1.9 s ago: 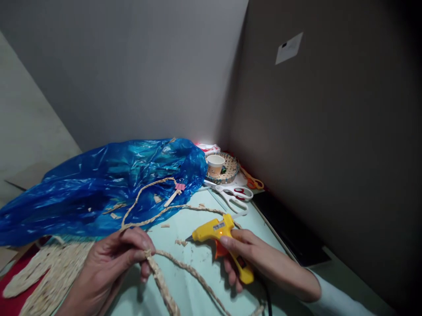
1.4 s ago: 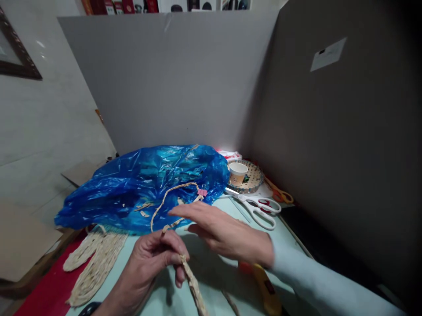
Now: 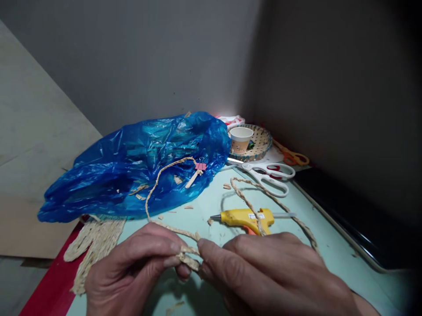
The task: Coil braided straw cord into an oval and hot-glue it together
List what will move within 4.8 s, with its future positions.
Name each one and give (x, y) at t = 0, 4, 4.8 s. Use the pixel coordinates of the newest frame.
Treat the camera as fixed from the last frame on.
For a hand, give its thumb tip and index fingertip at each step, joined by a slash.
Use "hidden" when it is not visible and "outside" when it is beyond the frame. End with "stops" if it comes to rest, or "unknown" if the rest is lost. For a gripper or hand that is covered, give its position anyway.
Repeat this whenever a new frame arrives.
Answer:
braided straw cord coil: (191, 261) (189, 245) (207, 264)
left hand: (181, 251)/(179, 253) (173, 230)/(172, 225) (173, 227)/(181, 260)
right hand: (215, 272)/(195, 250) (205, 260)/(200, 257) (225, 280)/(198, 269)

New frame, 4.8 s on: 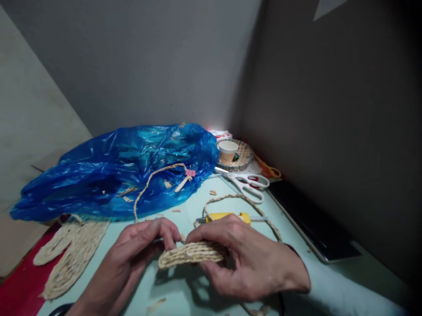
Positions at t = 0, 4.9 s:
braided straw cord coil: (193, 254) (200, 280)
right hand: (207, 268)/(184, 260) (194, 248)/(192, 250)

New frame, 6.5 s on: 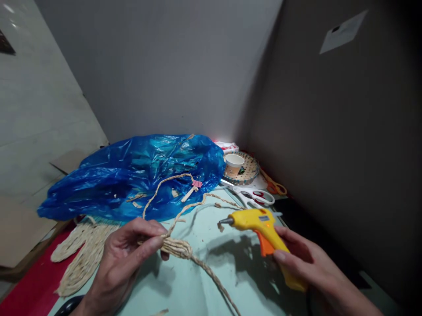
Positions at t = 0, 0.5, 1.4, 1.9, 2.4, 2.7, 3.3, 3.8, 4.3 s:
yellow hot glue gun: (258, 223) (249, 235) (243, 236) (239, 236) (241, 237) stops
braided straw cord coil: (171, 247) (166, 239) (183, 259) (191, 273) stops
left hand: (162, 238)/(161, 237) (156, 229)/(152, 227) (177, 246)/(176, 247) (180, 256)/(179, 256) stops
right hand: (266, 241)/(264, 235) (249, 245)/(245, 247) (249, 247)/(243, 273) (250, 254)/(240, 266) (251, 256)/(246, 267) (251, 256)/(247, 270) (253, 263)/(246, 269) (259, 267)/(251, 271) (253, 262)/(242, 263)

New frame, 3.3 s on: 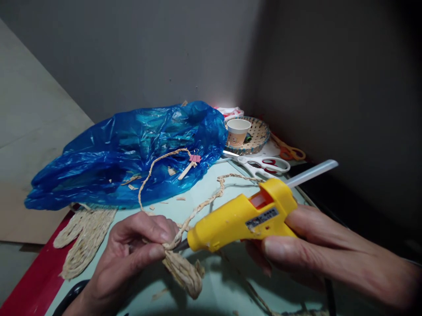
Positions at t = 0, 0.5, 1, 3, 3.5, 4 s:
yellow hot glue gun: (248, 218) (249, 220) (249, 220) (255, 227) (257, 229) (261, 232)
right hand: (265, 249)/(255, 252) (273, 251)/(262, 254) (264, 249)/(250, 245) (274, 258)/(287, 267) (279, 266)/(292, 271) (282, 266)/(297, 273)

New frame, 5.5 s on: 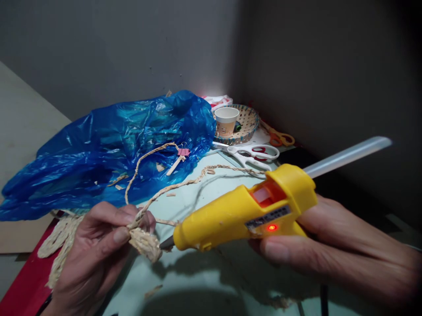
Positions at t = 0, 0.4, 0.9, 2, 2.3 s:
yellow hot glue gun: (251, 215) (252, 214) (259, 212) (255, 209) (241, 180)
braided straw cord coil: (143, 242) (143, 235) (144, 226) (150, 229) (142, 232)
left hand: (136, 228)/(122, 226) (139, 226)/(124, 222) (144, 221)/(133, 216) (138, 221)/(128, 220) (135, 221)/(125, 220)
right hand: (273, 247)/(275, 259) (267, 241)/(251, 245) (275, 252)/(248, 224) (264, 249)/(238, 229) (234, 185)/(240, 228)

